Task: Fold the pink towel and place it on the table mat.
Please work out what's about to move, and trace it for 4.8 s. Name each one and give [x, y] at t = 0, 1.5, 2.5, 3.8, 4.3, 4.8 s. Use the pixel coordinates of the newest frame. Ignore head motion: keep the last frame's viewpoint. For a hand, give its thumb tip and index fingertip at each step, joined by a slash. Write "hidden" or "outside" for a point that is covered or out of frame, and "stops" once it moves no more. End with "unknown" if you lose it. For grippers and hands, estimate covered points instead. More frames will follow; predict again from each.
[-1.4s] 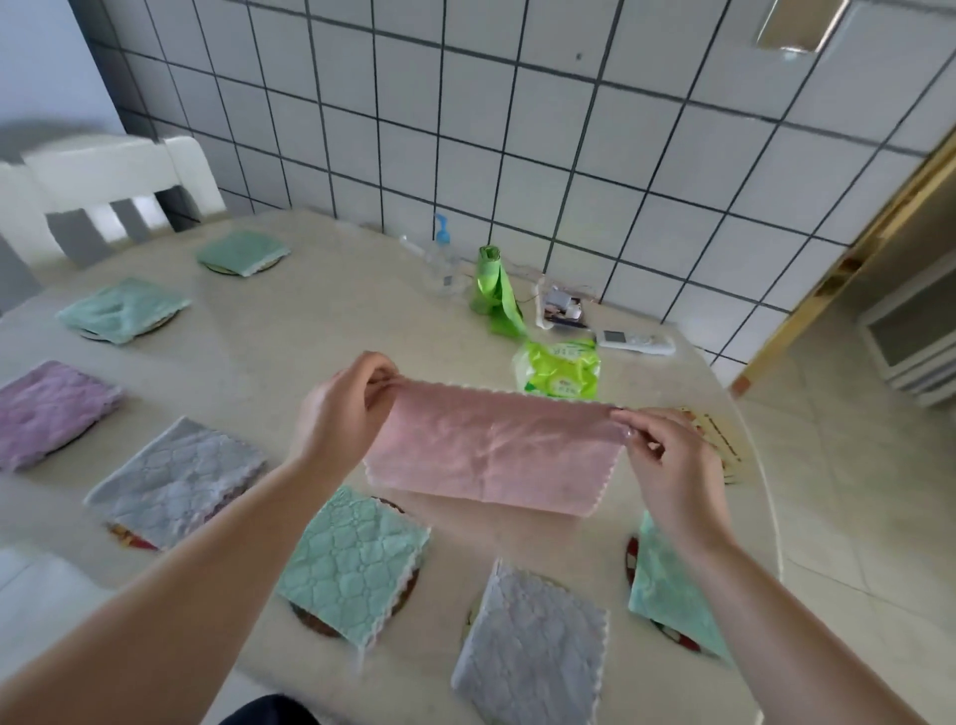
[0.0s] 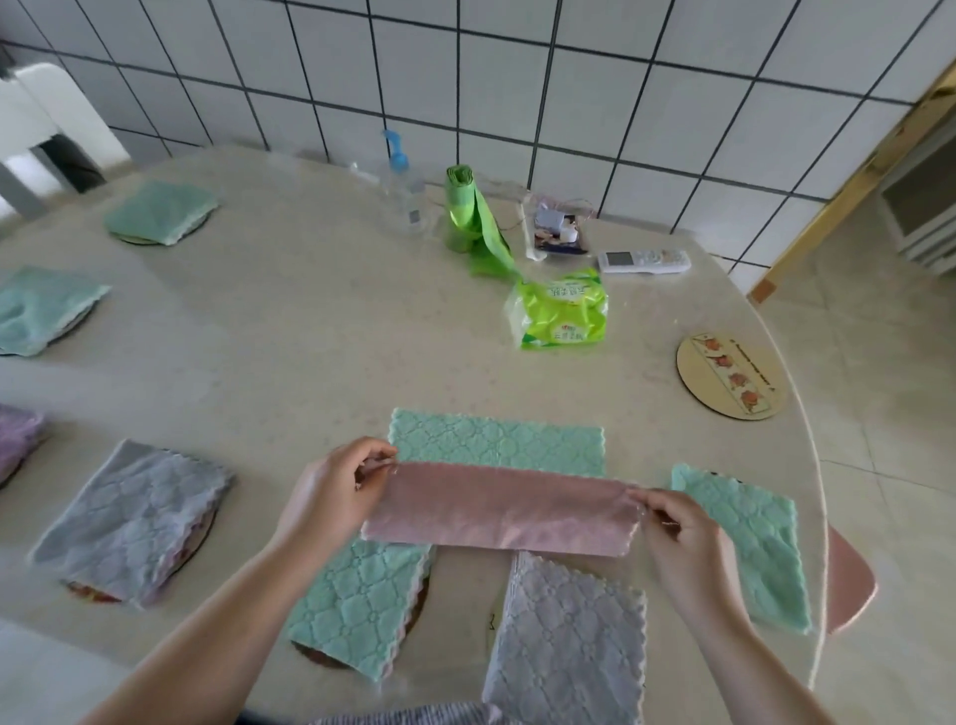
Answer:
pink towel: [500, 490] [494, 467] [489, 468] [492, 426] [498, 444] [492, 442]
left hand: [386, 471]/[397, 452] [488, 482]/[476, 432] [478, 524]/[497, 520] [444, 516]/[466, 468] [451, 476]/[470, 462] [442, 474]/[454, 471]
right hand: [639, 510]/[623, 496] [514, 488]/[518, 445] [496, 425]/[498, 423] [544, 457]/[532, 446] [548, 502]/[541, 477] [535, 472]/[537, 470]

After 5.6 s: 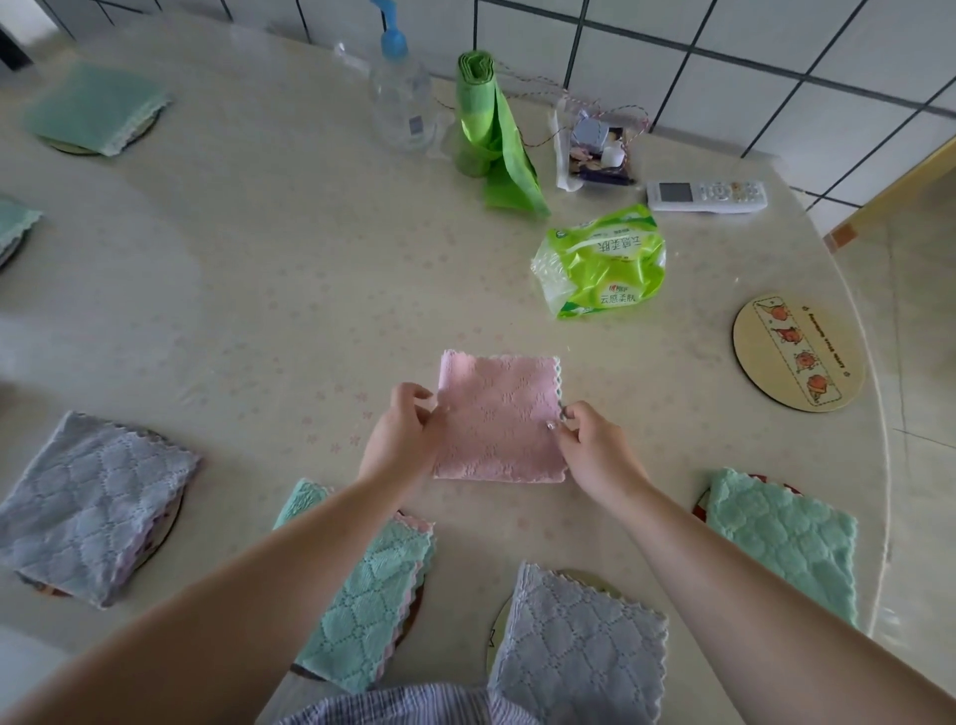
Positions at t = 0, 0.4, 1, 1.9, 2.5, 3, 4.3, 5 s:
pink towel: [500, 417] [501, 415] [495, 418] [617, 554] [820, 653] [884, 425] [825, 348] [829, 340]
left hand: [442, 399]/[429, 393] [477, 441]/[482, 398] [455, 410]/[425, 355] [548, 530]/[548, 500] [720, 592]/[729, 594] [776, 415]/[819, 392] [746, 376]/[736, 374] [799, 368]/[761, 320]
right hand: [553, 420]/[557, 423] [526, 437]/[519, 399] [537, 446]/[560, 390] [668, 576]/[674, 566] [868, 685]/[847, 622] [914, 462]/[902, 398] [855, 417]/[844, 411] [814, 381]/[820, 334]

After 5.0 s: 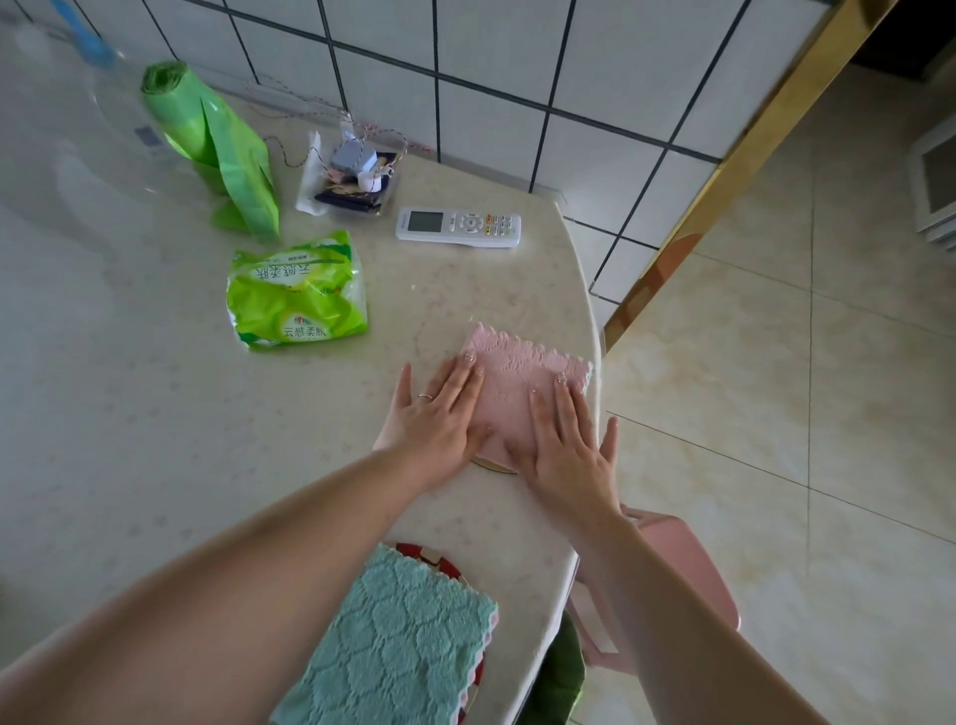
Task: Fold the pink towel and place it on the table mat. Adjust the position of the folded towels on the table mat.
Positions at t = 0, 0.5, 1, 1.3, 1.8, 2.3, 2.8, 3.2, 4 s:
mint green towel: [396, 646] [396, 646] [380, 667] [380, 660] [392, 644] [393, 653] stops
left hand: [492, 421]/[475, 363] [308, 554]/[318, 532] [326, 629]/[331, 599] [324, 624]/[327, 592] [330, 618]/[327, 583] [305, 690]/[296, 659] [300, 696]/[297, 658] [120, 675]/[113, 659] outside
right hand: [511, 437]/[538, 383] [485, 608]/[505, 541] [467, 661]/[476, 595] [478, 642]/[471, 595] [485, 623]/[478, 578] outside outside outside outside

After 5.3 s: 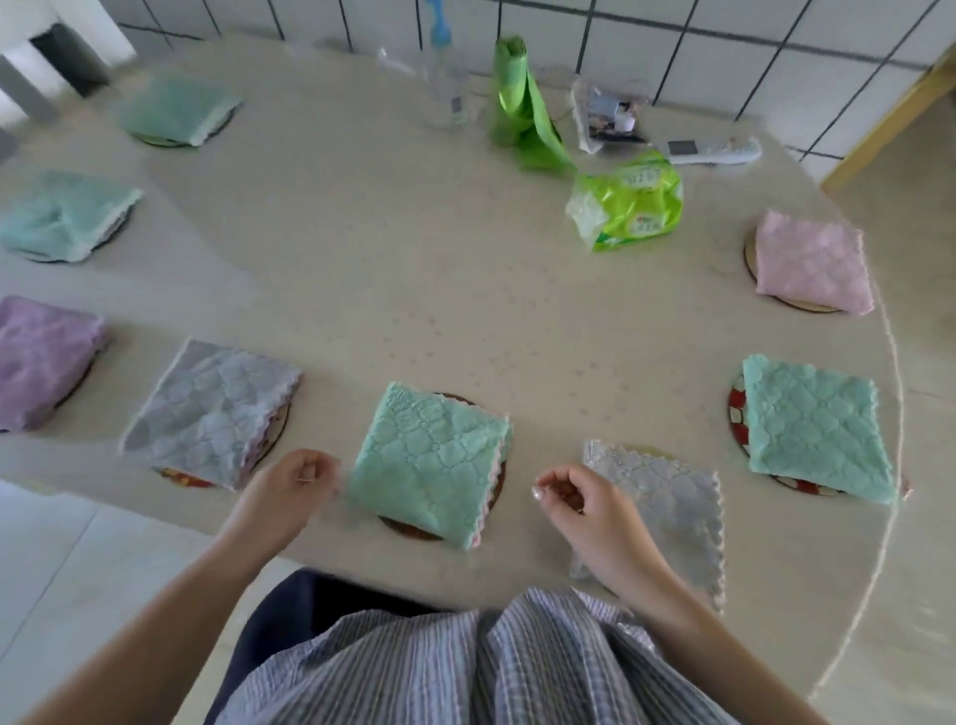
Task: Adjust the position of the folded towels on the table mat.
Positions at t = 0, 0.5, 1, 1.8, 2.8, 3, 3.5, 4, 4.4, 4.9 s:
mint green towel: [430, 460] [429, 461] [436, 465] [469, 461] stops
gray towel: [212, 411] [212, 411] [212, 411] [226, 410] [229, 420] [229, 420] [246, 422] stops
left hand: [340, 470]/[342, 471] [366, 457]/[348, 467] [374, 460]/[362, 466] [140, 412]/[129, 413] [134, 436]/[144, 433] [135, 436]/[137, 437] outside outside outside outside
right hand: [537, 489]/[530, 491] [483, 473]/[487, 481] [491, 467]/[492, 476] [256, 430]/[278, 438] [234, 481]/[229, 485] [232, 475]/[229, 488] [63, 353]/[74, 370] [38, 401]/[64, 406] [30, 405]/[16, 420] [25, 407]/[26, 425]

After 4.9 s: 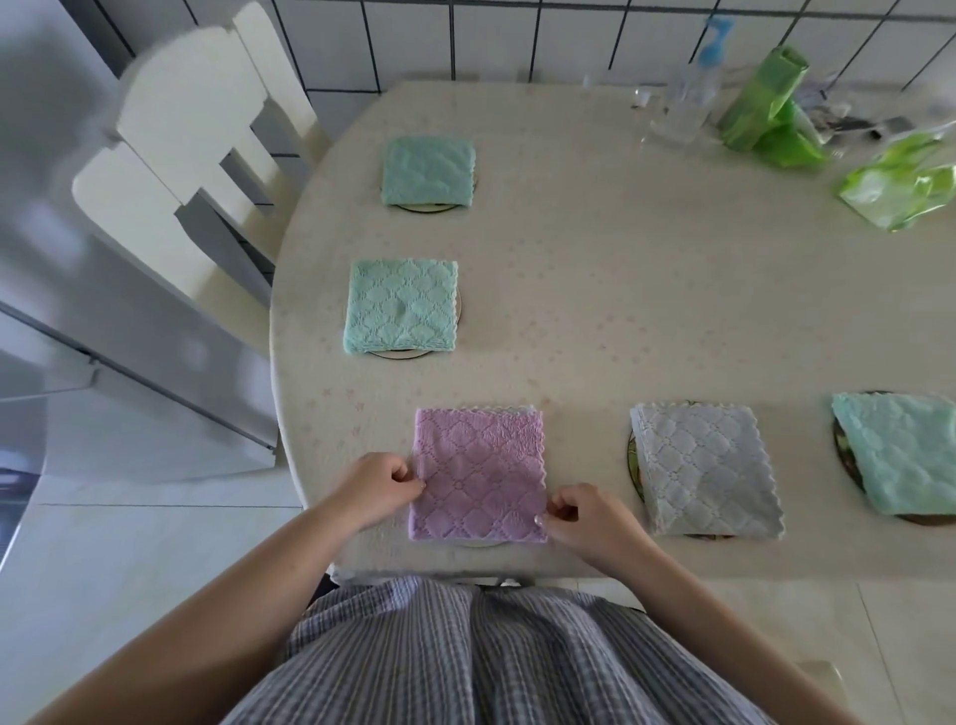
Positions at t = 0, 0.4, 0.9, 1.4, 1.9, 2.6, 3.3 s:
purple towel: [478, 474] [505, 474] stops
left hand: [420, 480]/[398, 491] [383, 418]/[383, 428] [279, 315]/[279, 318] [312, 278]/[321, 272] [362, 274]/[371, 270] [386, 146]/[387, 146] [394, 147]/[399, 141]
right hand: [537, 515]/[559, 532] [543, 434]/[545, 451] [381, 394]/[375, 402] [333, 369]/[358, 352] [352, 342]/[360, 338] [382, 215]/[392, 213] [391, 199]/[391, 197]

